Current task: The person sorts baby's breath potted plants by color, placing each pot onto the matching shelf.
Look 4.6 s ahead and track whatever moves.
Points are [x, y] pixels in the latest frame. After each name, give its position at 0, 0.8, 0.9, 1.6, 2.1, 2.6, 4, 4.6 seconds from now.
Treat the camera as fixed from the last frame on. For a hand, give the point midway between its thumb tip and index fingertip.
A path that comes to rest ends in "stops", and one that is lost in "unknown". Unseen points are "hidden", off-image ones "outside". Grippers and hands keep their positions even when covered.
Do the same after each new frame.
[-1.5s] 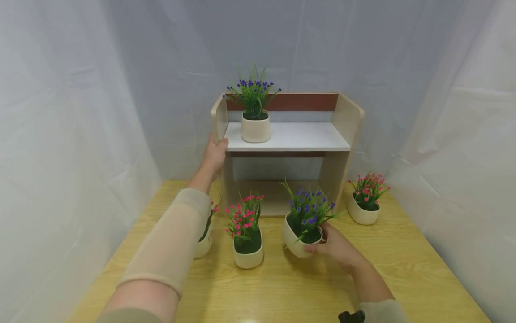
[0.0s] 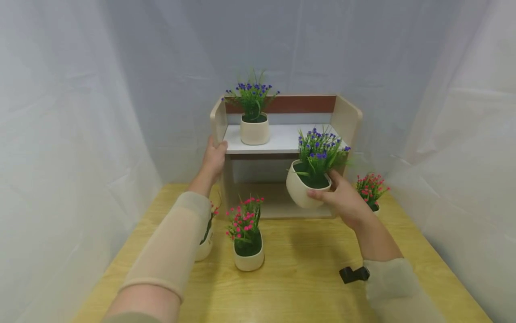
purple flower plant in cream pot: [312, 173] [318, 143] [319, 140] [317, 131] [315, 124] [313, 119] [310, 115] [310, 114]
right hand: [310, 178] [312, 148] [312, 145] [309, 136] [306, 131] [303, 127] [296, 126] [311, 121]

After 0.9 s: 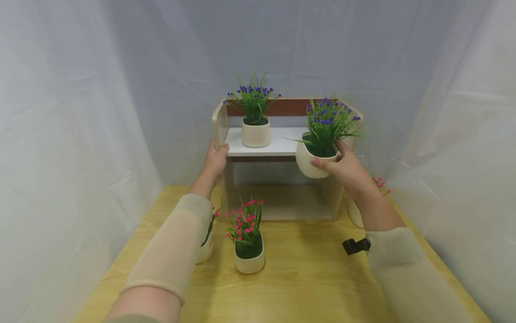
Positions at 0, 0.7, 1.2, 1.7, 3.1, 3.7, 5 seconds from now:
purple flower plant in cream pot: [320, 143] [317, 133] [315, 127] [314, 122] [311, 117] stops
right hand: [313, 147] [310, 138] [307, 133] [304, 130] [297, 129] [312, 124] [340, 149]

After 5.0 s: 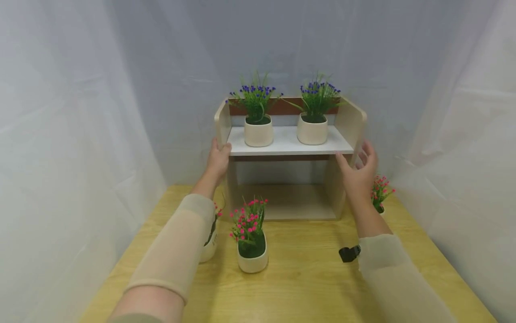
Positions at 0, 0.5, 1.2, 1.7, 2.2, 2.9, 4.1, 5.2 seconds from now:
pink flower plant in cream pot: [376, 200] [376, 200] [376, 200] [376, 200] [376, 200] [370, 203] [369, 204] [377, 212]
right hand: [342, 147] [358, 172] [385, 192] [385, 199] [376, 207] [367, 208] [363, 209] [368, 217]

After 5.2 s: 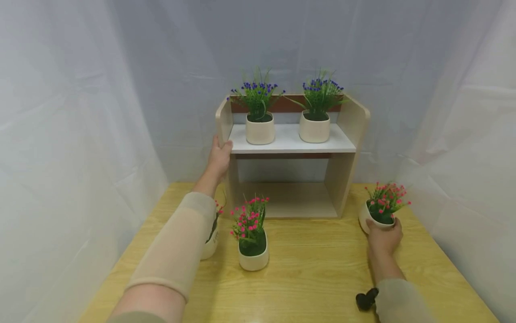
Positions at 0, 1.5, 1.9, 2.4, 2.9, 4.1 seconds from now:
pink flower plant in cream pot: [381, 213] [342, 211] [328, 207] [321, 203] [320, 198] [317, 190]
right hand: [370, 216] [335, 213] [323, 211] [316, 208] [312, 203] [312, 195]

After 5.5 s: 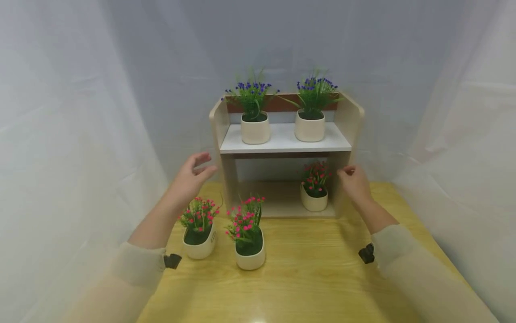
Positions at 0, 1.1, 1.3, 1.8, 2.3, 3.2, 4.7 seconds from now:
pink flower plant in cream pot: [249, 236] [249, 236] [249, 236] [249, 236] [248, 235] [250, 234] [259, 228]
left hand: [208, 159] [217, 247] [220, 247] [228, 243] [237, 240] [245, 239] [258, 233]
right hand: [332, 169] [336, 135] stops

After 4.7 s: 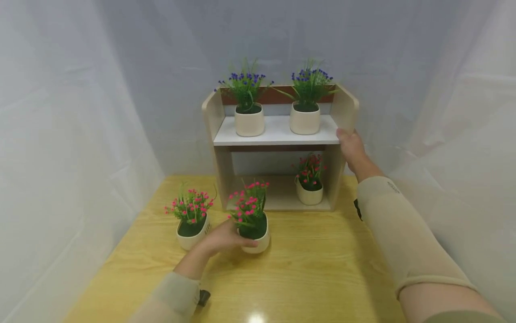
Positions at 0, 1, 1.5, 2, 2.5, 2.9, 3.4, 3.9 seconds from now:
pink flower plant in cream pot: [252, 222] [269, 209] [275, 201] [274, 198] [275, 190] [275, 188] [277, 185] [278, 183]
left hand: [251, 227] [267, 213] [272, 205] [269, 197] [268, 194] stops

